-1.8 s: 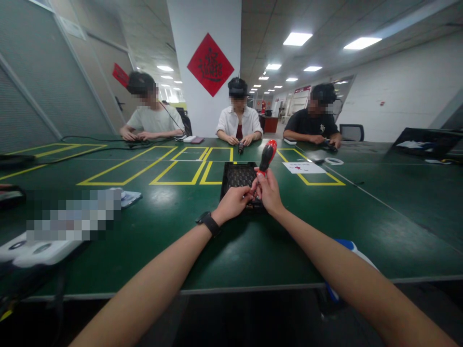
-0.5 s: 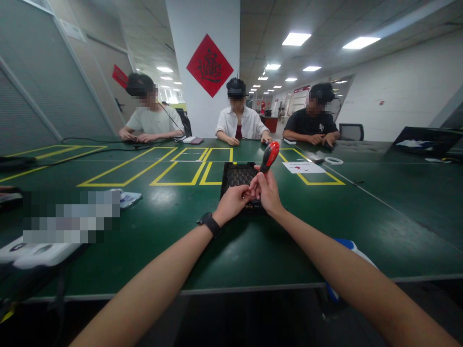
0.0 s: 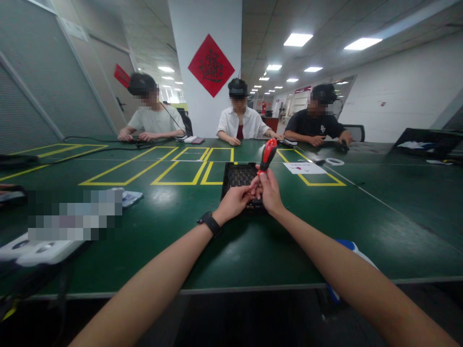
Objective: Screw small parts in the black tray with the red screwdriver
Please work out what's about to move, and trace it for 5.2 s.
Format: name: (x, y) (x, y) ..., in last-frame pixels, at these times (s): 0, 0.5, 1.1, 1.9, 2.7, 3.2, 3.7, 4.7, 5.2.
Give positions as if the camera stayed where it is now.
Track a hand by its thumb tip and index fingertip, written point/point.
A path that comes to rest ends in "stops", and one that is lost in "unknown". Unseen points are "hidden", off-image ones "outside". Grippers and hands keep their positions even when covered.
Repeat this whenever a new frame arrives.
red and black screwdriver: (265, 162) (265, 163) (264, 163) (266, 160) (209, 176) stops
black plastic tray: (240, 183) (240, 183) (240, 183) (240, 183) (240, 183) (246, 187) (337, 186) (364, 201) (362, 201)
small brass-colored metal part: hidden hidden hidden hidden (243, 206) (243, 206) (243, 206) (243, 206) (407, 232)
left hand: (253, 196)/(254, 199) (255, 198)/(250, 199) (255, 199)/(252, 197) (255, 192)/(253, 193) (210, 185)/(206, 191) (214, 187)/(206, 191) (214, 188)/(209, 193) stops
right hand: (263, 174)/(257, 167) (262, 174)/(258, 169) (260, 175)/(257, 169) (260, 173)/(257, 166) (280, 175)/(275, 184) (264, 179)/(265, 179) (357, 181)/(361, 184) (377, 209)/(383, 207) (378, 228)/(390, 226)

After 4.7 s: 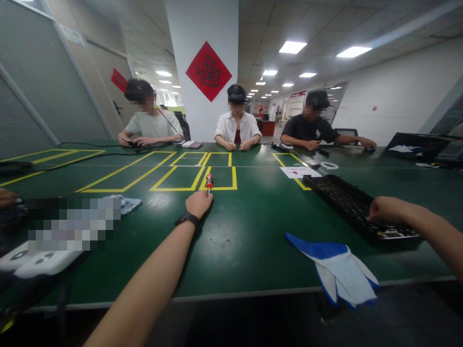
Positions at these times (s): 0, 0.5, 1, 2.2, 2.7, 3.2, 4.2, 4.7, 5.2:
black plastic tray: (354, 206) (353, 206) (352, 207) (352, 206) (352, 206) (352, 206) (352, 206) (352, 206) (341, 204)
small brass-colored metal part: (389, 234) (393, 237) (389, 237) (388, 233) (385, 232) (386, 233) (385, 235) (358, 211) (331, 196)
right hand: (368, 213)/(372, 211) (368, 231)/(380, 229) (360, 208)/(372, 216) (374, 216)/(374, 216) (391, 230)/(391, 231) (393, 226)/(399, 229) (381, 228)/(384, 222) (366, 209)/(357, 200) (357, 195)/(362, 204)

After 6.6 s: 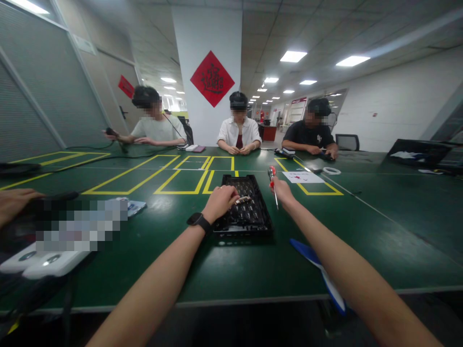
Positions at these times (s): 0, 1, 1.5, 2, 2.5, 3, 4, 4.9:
small brass-colored metal part: (242, 200) (246, 201) (261, 184) (256, 181) (235, 214) (234, 219) stops
left hand: (241, 196)/(237, 197) (244, 204)/(243, 201) (222, 199)/(225, 187) (222, 196)/(224, 187) stops

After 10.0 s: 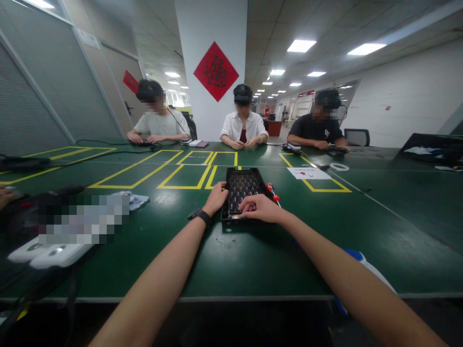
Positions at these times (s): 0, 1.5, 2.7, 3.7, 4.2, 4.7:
left hand: (225, 192)/(228, 183) (226, 193)/(234, 192) stops

